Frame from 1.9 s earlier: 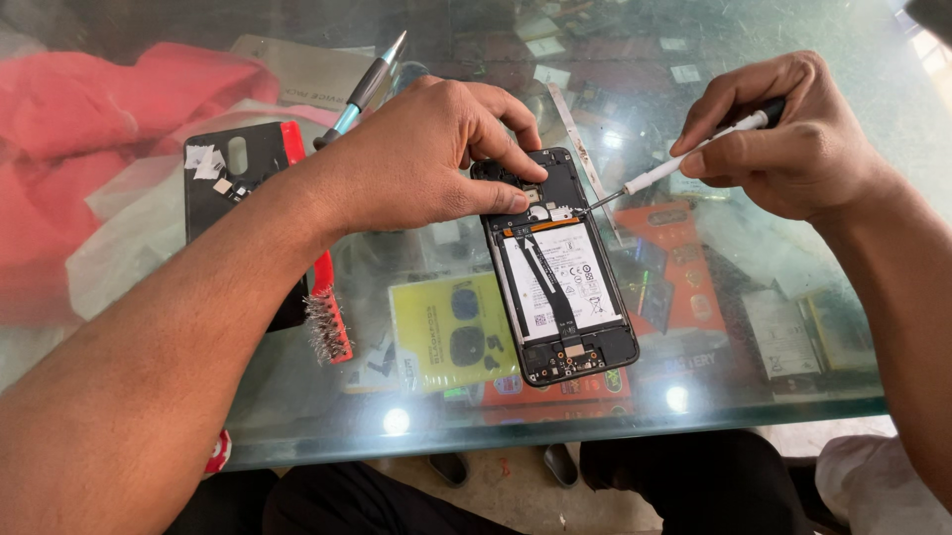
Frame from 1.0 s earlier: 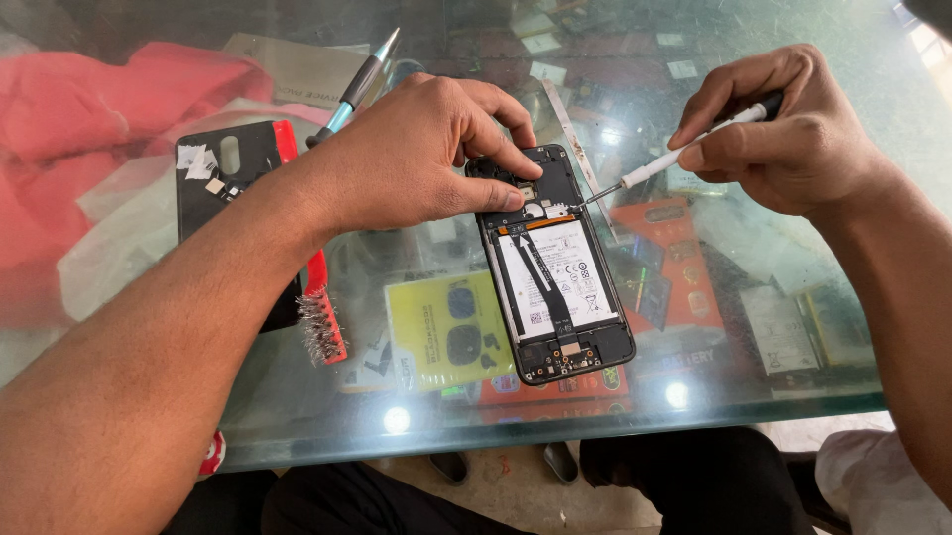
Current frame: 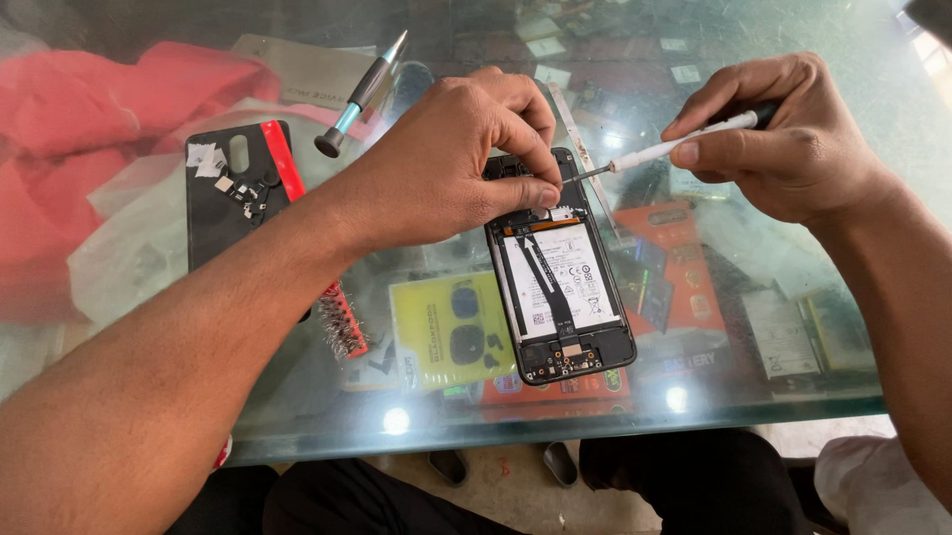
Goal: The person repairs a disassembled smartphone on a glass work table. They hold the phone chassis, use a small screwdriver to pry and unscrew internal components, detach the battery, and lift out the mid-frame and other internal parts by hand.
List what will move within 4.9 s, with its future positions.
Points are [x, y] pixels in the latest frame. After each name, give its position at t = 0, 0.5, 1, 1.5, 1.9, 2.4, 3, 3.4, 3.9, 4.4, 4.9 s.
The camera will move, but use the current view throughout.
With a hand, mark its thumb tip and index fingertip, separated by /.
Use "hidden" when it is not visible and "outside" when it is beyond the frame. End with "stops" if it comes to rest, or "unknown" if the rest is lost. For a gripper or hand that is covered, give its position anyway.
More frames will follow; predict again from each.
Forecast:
opened smartphone chassis: [553, 267] [573, 251] [573, 251] [573, 251] [558, 261] [558, 264] [553, 259] stops
white precision screwdriver: [672, 146] [681, 137] [662, 140] [674, 130] [710, 107] [718, 114] [720, 86] [697, 90] [707, 91] [728, 79] [737, 64]
black mid-frame cover plate: [535, 181] [535, 181] [535, 181] [535, 181] [535, 181] [537, 180] [552, 177] [587, 161] [579, 156] [527, 121] [261, 24]
left hand: [557, 204]/[555, 192] [290, 152]/[293, 130] [239, 215]/[254, 172] [268, 150]/[299, 130] [552, 199]/[562, 139] [522, 220]/[540, 153] [518, 216]/[544, 150] [539, 174]/[607, 107] [547, 157]/[572, 94] [492, 86]/[507, 69] outside
right hand: [685, 155]/[683, 151] [653, 131]/[644, 132] [632, 140]/[622, 139] [659, 133]/[649, 131] [727, 108]/[717, 99] [733, 118]/[706, 110] [744, 69]/[694, 101] [631, 154]/[672, 106] [637, 154]/[680, 108] [656, 116]/[699, 105] [693, 63]/[714, 100]

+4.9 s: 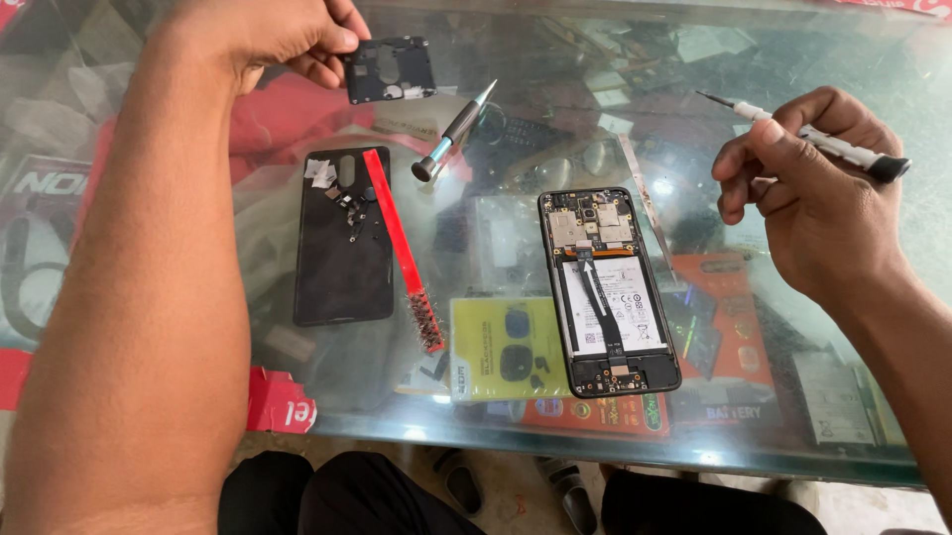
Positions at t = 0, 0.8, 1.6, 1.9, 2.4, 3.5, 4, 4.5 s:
opened smartphone chassis: [607, 290] [610, 290] [602, 324] stops
white precision screwdriver: [803, 132] [765, 162] [740, 197] stops
black mid-frame cover plate: [388, 70] [413, 114] stops
left hand: [384, 36]/[391, 38] [571, 229]/[573, 168] [565, 275]/[562, 221] [563, 275]/[560, 223] [563, 274]/[560, 221] [566, 280]/[585, 229] stops
right hand: [760, 128]/[778, 162] [774, 155]/[720, 156] [676, 219]/[685, 212] stops

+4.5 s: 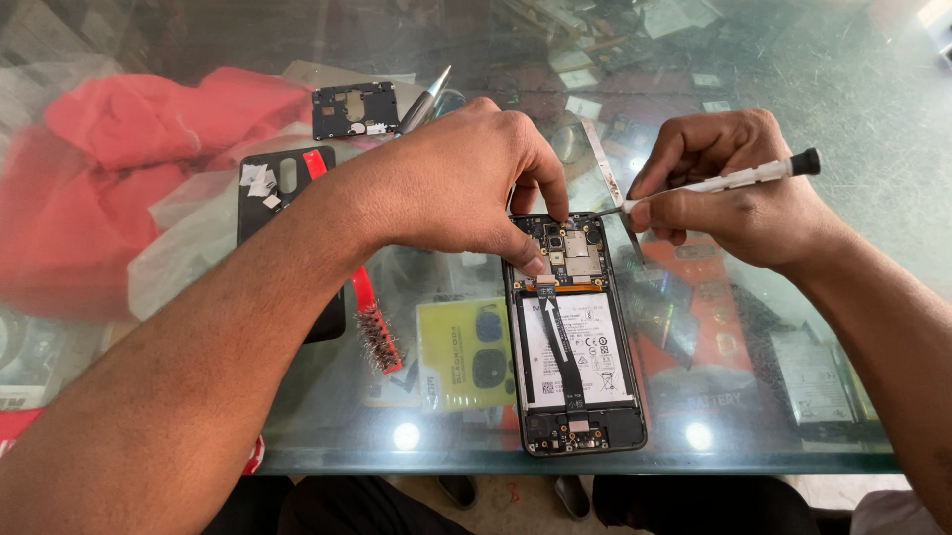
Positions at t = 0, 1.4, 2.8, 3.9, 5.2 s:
left hand: [531, 284]/[554, 222] [532, 284]/[549, 227] [531, 285]/[556, 223] [532, 284]/[549, 226] [551, 215]/[559, 223]

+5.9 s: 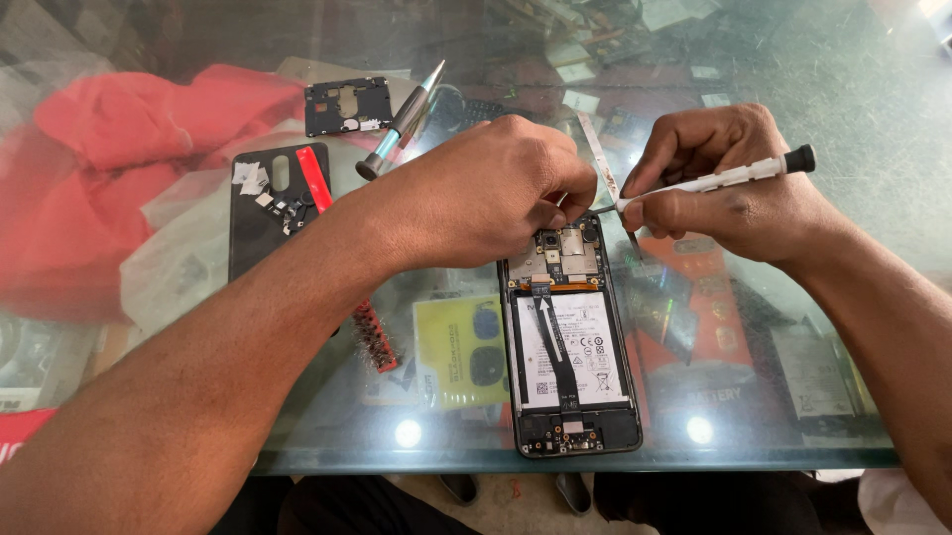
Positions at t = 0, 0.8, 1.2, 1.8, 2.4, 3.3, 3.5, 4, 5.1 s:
white precision screwdriver: [705, 183] [699, 186] [696, 187] [699, 185] [694, 195] [699, 190] [700, 190] [702, 192] [720, 155]
left hand: [551, 214]/[553, 222] [555, 222]/[570, 216] [554, 227]/[572, 219] [547, 231]/[559, 225] [544, 229]/[550, 234] [539, 224]/[549, 218] [549, 220]/[545, 223] [543, 231]/[540, 229] [502, 112]/[496, 110]
right hand: [637, 211]/[644, 199] [636, 211]/[642, 201] [632, 216]/[637, 203] [627, 213]/[636, 200] [625, 225]/[635, 206] [637, 218]/[640, 206] [636, 220]/[641, 208] [645, 219]/[643, 208] [668, 158]/[642, 156]

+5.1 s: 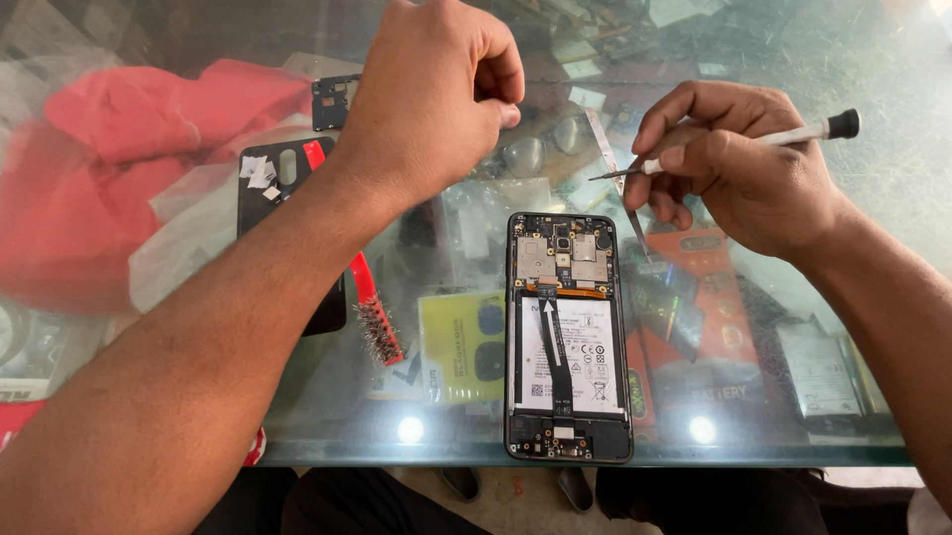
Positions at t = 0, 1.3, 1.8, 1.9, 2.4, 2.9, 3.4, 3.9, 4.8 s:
opened smartphone chassis: [567, 334] [567, 334] [567, 334] [567, 333] [583, 320] stops
white precision screwdriver: [729, 150] [726, 158] [728, 156] [729, 155] [728, 175] [695, 233] [678, 268] [671, 271] [765, 195]
left hand: [510, 106]/[504, 104] [505, 63]/[511, 67] [548, 211]/[565, 190] [542, 259]/[572, 210] [526, 245]/[535, 196] stops
right hand: [676, 154]/[650, 151] [671, 169]/[664, 160] [669, 165]/[665, 155] [668, 165]/[666, 152] [660, 183]/[671, 176] [631, 241]/[641, 220] [612, 239]/[638, 230] [607, 248]/[625, 237] [703, 131]/[716, 139]

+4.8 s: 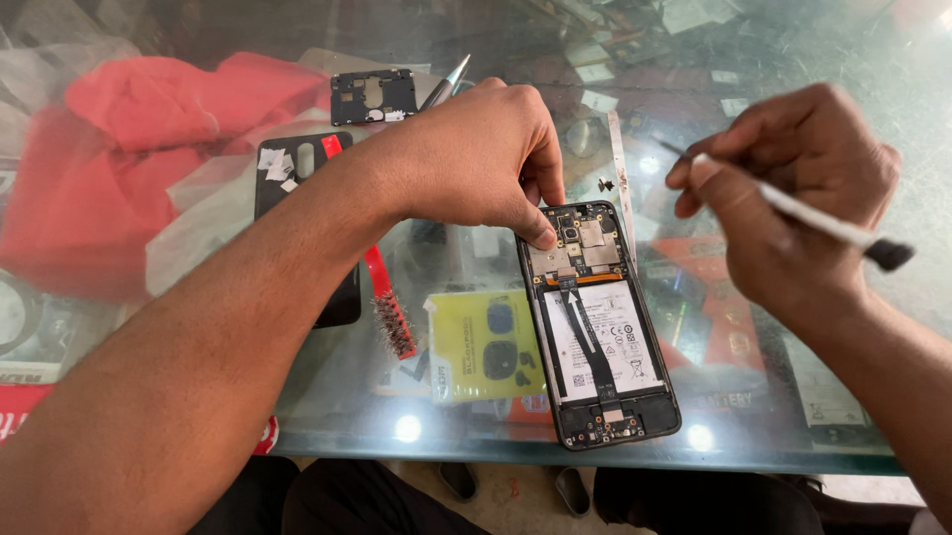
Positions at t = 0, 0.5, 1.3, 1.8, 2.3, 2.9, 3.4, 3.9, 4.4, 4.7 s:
opened smartphone chassis: [593, 324] [595, 324] [594, 323] [594, 323] [594, 323] [594, 323] [596, 319] [596, 292] stops
white precision screwdriver: [782, 202] [677, 185] [696, 203] [726, 175] [724, 161] [685, 102] [746, 158] [755, 181] [741, 208] [728, 212]
left hand: [541, 243]/[547, 201] [541, 245]/[550, 201] [611, 187]/[611, 174] [485, 177]/[489, 169] [308, 159]/[315, 151] [310, 180]/[302, 162] [551, 229]/[558, 195] [535, 233]/[553, 191] [551, 251]/[555, 188] [560, 244]/[555, 190]
right hand: [723, 137]/[735, 146] [620, 197]/[611, 164] [611, 185]/[632, 165] [641, 142]/[663, 138] [649, 158]/[655, 151] [653, 147]/[660, 143] [709, 131]/[659, 129] [681, 161]/[665, 160] [655, 203]/[662, 188] [627, 211]/[627, 214]

